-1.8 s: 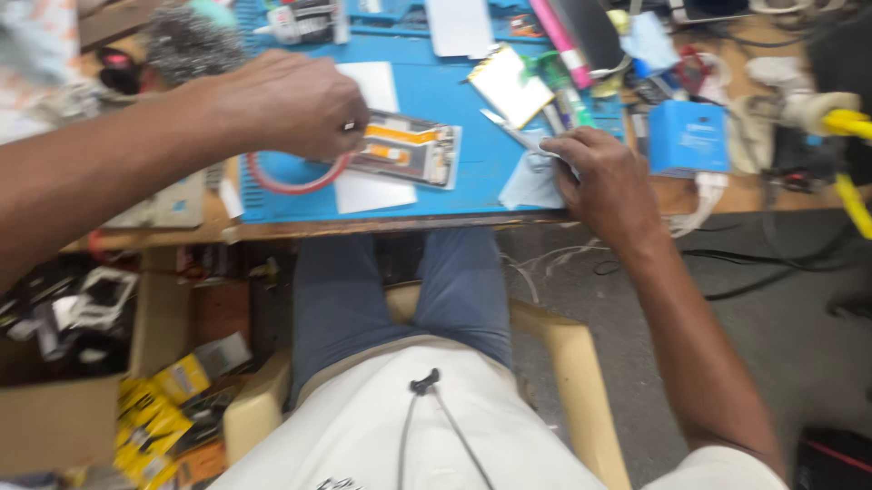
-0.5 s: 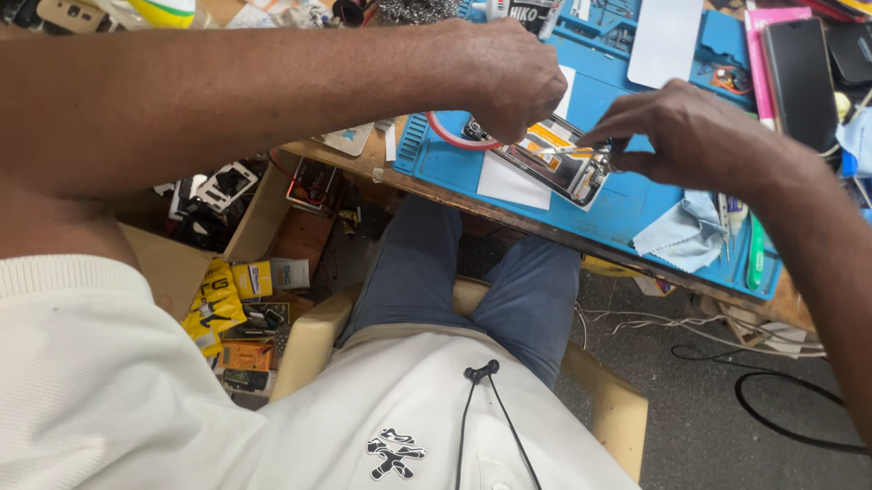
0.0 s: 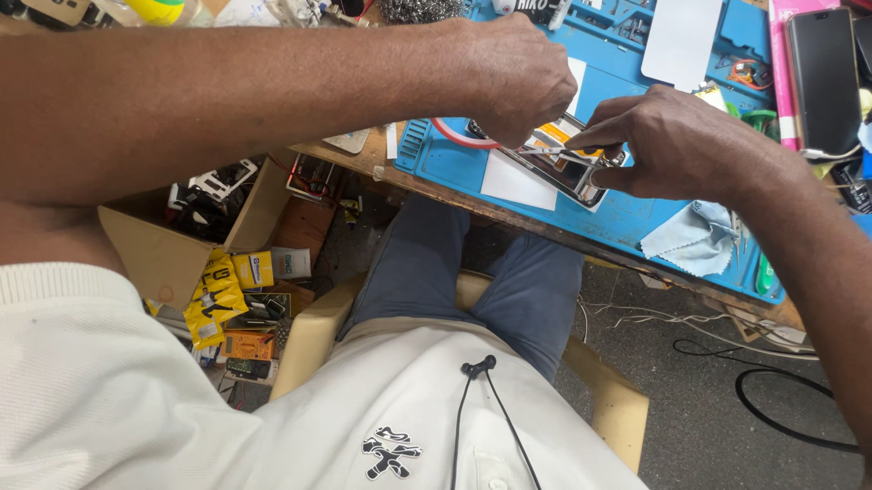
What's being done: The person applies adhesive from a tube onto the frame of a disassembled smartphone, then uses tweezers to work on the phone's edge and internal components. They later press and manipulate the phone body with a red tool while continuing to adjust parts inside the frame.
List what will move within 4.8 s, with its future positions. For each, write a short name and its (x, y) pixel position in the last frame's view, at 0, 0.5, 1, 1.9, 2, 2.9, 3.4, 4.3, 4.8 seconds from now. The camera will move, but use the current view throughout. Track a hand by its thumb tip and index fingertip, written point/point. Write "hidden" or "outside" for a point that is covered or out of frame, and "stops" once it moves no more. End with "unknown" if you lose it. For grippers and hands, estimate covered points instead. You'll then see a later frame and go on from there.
red adhesive tape roll: (469, 117) (472, 116) (473, 115) (424, 81) (439, 80) (560, 116) (537, 115) hidden hidden
small metal scissors: (567, 151) (557, 157) (554, 163) (539, 176) (597, 179) hidden hidden hidden (668, 168)
left hand: (505, 118)/(518, 110) (511, 114)/(520, 109) (512, 117)/(524, 107) (489, 59)/(482, 47) (497, 60)/(492, 47) (555, 113)/(563, 104) (505, 119)/(532, 112) (521, 121)/(542, 107) (519, 109)/(529, 99)
right hand: (594, 185)/(578, 150) (588, 193)/(574, 169) (583, 191)/(569, 167) (557, 222)/(548, 153) (580, 200)/(583, 141) (605, 156)/(617, 122) (559, 142)/(562, 127) (580, 138)/(576, 136) (577, 150)/(583, 152)

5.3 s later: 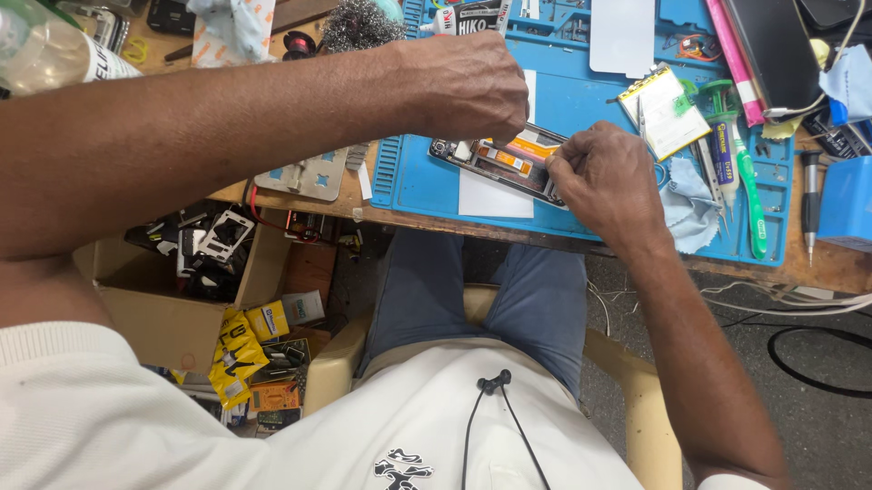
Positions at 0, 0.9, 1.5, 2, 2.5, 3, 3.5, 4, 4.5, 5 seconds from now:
small metal scissors: (646, 140) (646, 140) (646, 140) (646, 140) (646, 140) (646, 140) (622, 168) (621, 165) (595, 196) (523, 173)
left hand: (487, 118)/(477, 105) (493, 121)/(473, 114) (492, 125)/(472, 110) (490, 123)/(473, 116) (471, 126)/(469, 113) (493, 112)/(502, 114) (503, 101)/(501, 100) (509, 88)/(493, 94) (521, 97)/(507, 102) (533, 92)/(514, 94)
right hand: (555, 160)/(564, 158) (559, 163)/(564, 157) (582, 167)/(558, 158) (556, 170)/(512, 143) (661, 179)/(659, 159) (648, 175)/(643, 133) (638, 187)/(641, 128) (626, 189)/(633, 121) (587, 200)/(600, 139) (530, 206)/(555, 190)

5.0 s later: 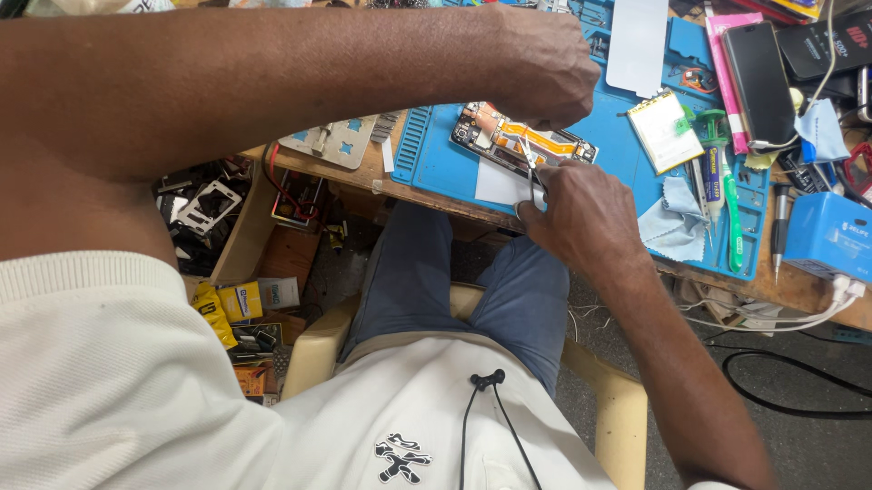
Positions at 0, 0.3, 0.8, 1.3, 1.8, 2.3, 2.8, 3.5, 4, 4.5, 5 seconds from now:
red adhesive tape roll: hidden hidden hidden (470, 48) (456, 73) (521, 119) (529, 97) hidden hidden hidden (455, 103)
small metal scissors: (531, 173) (529, 167) (529, 161) (563, 180) (626, 137) hidden hidden hidden hidden hidden (635, 194)
left hand: (541, 104)/(523, 103) (541, 105)/(528, 105) (556, 98)/(537, 95) (529, 32)/(516, 48) (483, 70)/(492, 62) (528, 107)/(547, 91) (534, 101)/(549, 84) (504, 96)/(483, 93) (497, 104)/(489, 98) (497, 109)/(499, 104) (494, 103)/(493, 101)
right hand: (527, 210)/(551, 198) (522, 201)/(549, 187) (523, 203)/(544, 189) (542, 208)/(556, 148) (587, 186)/(607, 133) (550, 157)/(565, 115) (575, 121)/(574, 118) (554, 133)/(559, 135) (554, 137)/(559, 140) (555, 140)/(564, 140) (552, 141)/(574, 136)

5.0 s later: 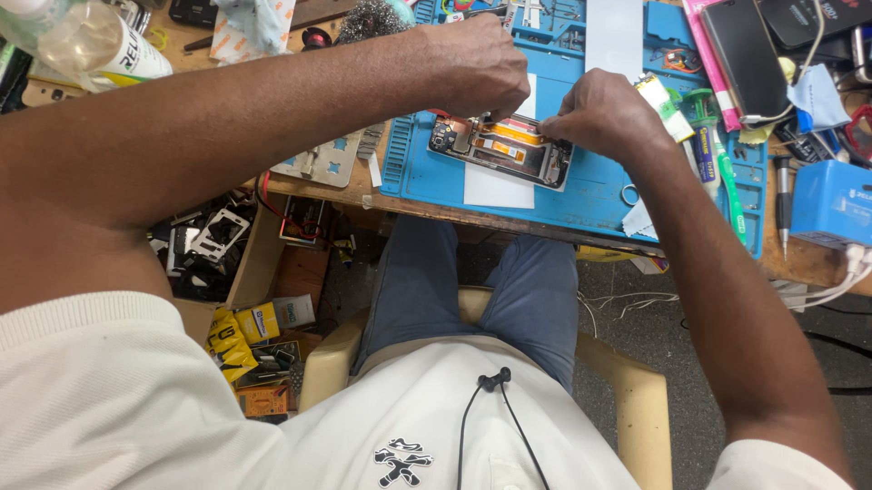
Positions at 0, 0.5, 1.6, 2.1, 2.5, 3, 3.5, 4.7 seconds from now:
red adhesive tape roll: (444, 109) (446, 108) (439, 93) (415, 110) (403, 96) (385, 75) (368, 97) hidden
small metal scissors: (631, 188) (631, 188) (631, 188) (631, 188) (619, 155) (651, 182) (649, 190) (501, 158)
left hand: (483, 104)/(481, 103) (486, 108)/(494, 107) (479, 94)/(486, 96) (455, 111)/(455, 97) (459, 115)/(451, 99) (464, 122)/(448, 123) (443, 149)/(446, 141) (497, 114)/(502, 102)
right hand: (545, 136)/(567, 128) (584, 150)/(546, 131) (540, 145)/(507, 116) (665, 153)/(661, 135) (622, 194)/(613, 155) (617, 213)/(647, 153) (603, 242)/(639, 197) (498, 198)/(512, 166)

